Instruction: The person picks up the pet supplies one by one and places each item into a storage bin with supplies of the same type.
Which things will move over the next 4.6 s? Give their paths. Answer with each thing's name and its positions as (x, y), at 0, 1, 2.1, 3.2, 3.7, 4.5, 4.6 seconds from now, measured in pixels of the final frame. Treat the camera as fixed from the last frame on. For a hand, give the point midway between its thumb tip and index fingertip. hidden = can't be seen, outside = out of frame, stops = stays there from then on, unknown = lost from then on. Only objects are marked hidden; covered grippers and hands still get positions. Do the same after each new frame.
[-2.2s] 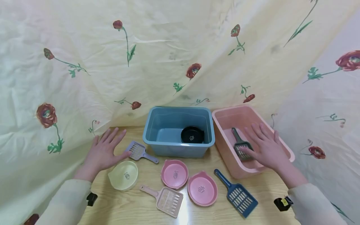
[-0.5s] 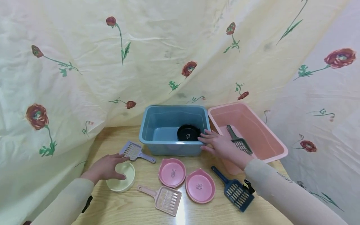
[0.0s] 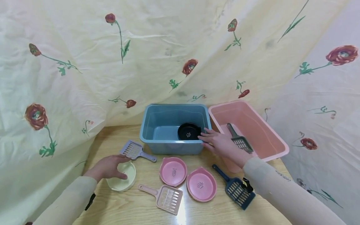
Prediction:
cream cat-ear pet bowl: (121, 176) (121, 176) (120, 179) (120, 185) (124, 184) (124, 169) (125, 165)
left hand: (134, 170) (136, 171) (135, 169) (131, 171) (132, 172) (131, 157) (132, 152)

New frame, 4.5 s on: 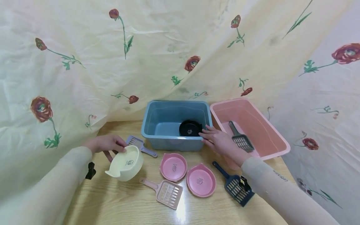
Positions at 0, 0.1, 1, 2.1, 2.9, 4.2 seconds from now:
cream cat-ear pet bowl: (126, 164) (127, 160) (154, 120) (166, 127) (166, 129) (166, 130)
left hand: (133, 152) (134, 147) (160, 107) (173, 118) (170, 121) (161, 119)

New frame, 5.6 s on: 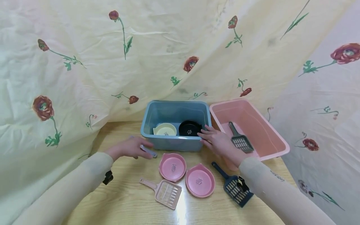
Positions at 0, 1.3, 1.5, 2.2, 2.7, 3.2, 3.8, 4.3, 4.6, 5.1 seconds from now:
pink cat-ear pet bowl: (173, 167) (173, 167) (173, 167) (174, 170) (172, 171) (169, 171) (155, 169) (150, 143) (158, 126) (166, 115)
pale pink litter scoop: (164, 192) (164, 192) (164, 192) (164, 195) (162, 196) (161, 198) stops
left hand: (159, 153) (174, 157) (175, 157) (176, 160) (176, 160) (172, 160) (160, 155) (156, 128) (163, 112) (171, 104)

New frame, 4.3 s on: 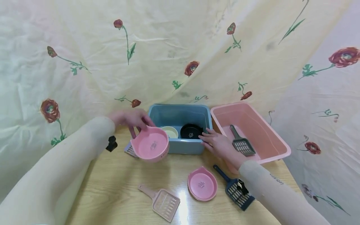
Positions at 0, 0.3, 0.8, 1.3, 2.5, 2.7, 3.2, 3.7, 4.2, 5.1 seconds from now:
pink cat-ear pet bowl: (151, 144) (159, 127) (167, 117) (169, 123) (170, 133) (167, 132) stops
left hand: (158, 130) (165, 114) (172, 107) (175, 113) (175, 124) (173, 122) (172, 116) (160, 130) (158, 139) (160, 140)

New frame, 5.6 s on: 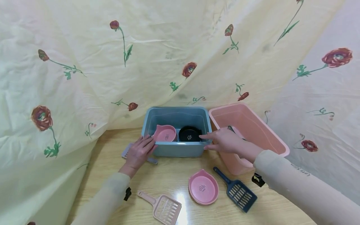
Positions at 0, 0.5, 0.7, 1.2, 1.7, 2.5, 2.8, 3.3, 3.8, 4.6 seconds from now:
pink cat-ear pet bowl: (203, 187) (203, 187) (203, 187) (203, 187) (203, 187) (204, 188) (204, 187) (201, 188) (201, 175) (191, 126)
right hand: (208, 144) (206, 154) (205, 159) (201, 166) (203, 171) (204, 176) (204, 176) (203, 174) (200, 160) (191, 114)

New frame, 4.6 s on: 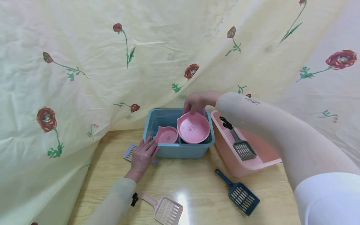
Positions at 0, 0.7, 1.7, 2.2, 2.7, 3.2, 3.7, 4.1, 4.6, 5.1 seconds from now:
pink cat-ear pet bowl: (193, 128) (191, 128) (191, 135) stops
right hand: (193, 116) (191, 119) (194, 126) (191, 122) (199, 122) (220, 130) (223, 145) (222, 154) (219, 167) (221, 173)

